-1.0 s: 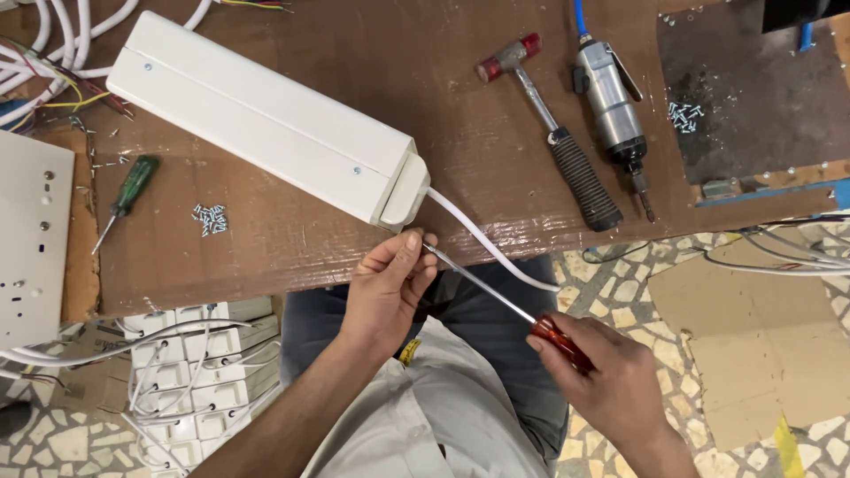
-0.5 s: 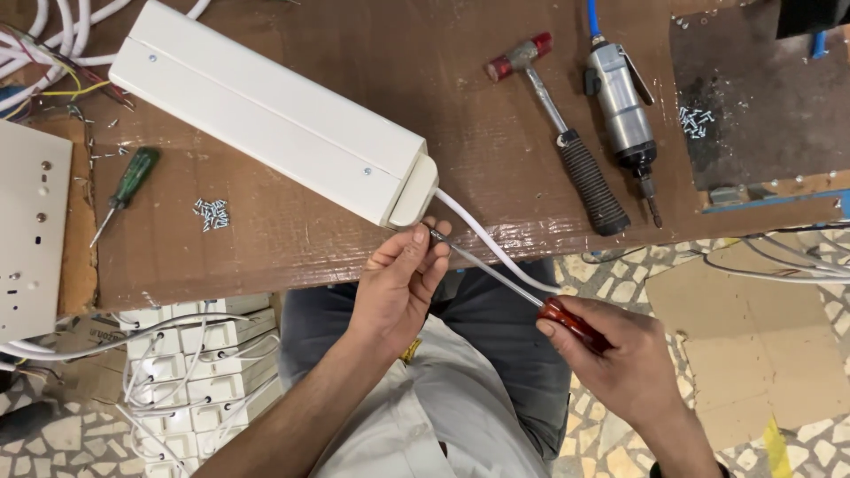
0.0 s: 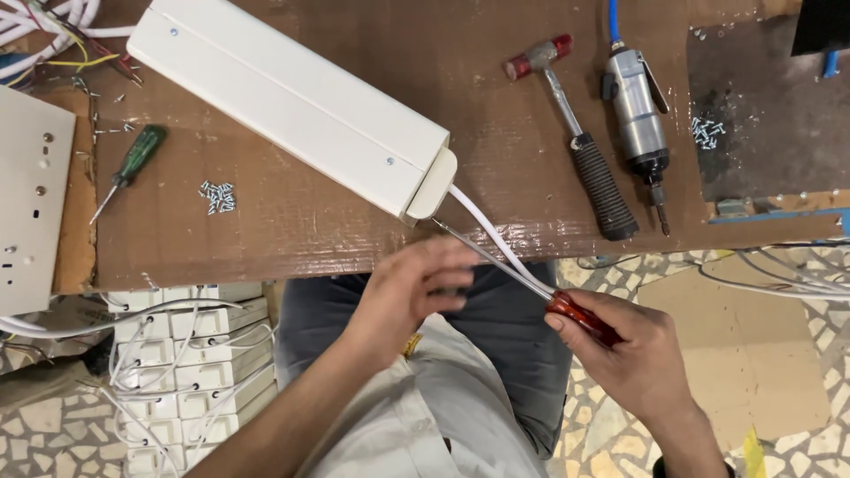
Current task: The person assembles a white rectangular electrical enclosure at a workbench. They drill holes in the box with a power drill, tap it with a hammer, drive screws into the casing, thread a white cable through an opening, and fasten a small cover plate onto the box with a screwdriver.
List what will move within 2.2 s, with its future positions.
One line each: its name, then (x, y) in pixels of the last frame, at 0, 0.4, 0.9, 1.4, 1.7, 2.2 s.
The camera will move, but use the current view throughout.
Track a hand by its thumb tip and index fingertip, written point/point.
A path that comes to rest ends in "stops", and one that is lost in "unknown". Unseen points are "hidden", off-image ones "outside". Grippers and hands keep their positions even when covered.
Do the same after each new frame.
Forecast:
red-handled screwdriver: (547, 296) (542, 289) (545, 284) (545, 272) (549, 265) (557, 252)
white rectangular electrical enclosure: (290, 104) (293, 94) (309, 81) (298, 77) (291, 70) (294, 65)
left hand: (440, 262)/(461, 258) (417, 211)/(455, 171) (411, 208)/(437, 177) (414, 206)/(447, 172) (420, 207)/(448, 167) (421, 210)/(451, 163)
right hand: (554, 323)/(565, 293) (552, 315)/(561, 289) (553, 313)/(564, 277) (558, 304)/(564, 270) (560, 291)/(565, 260) (571, 282)/(576, 247)

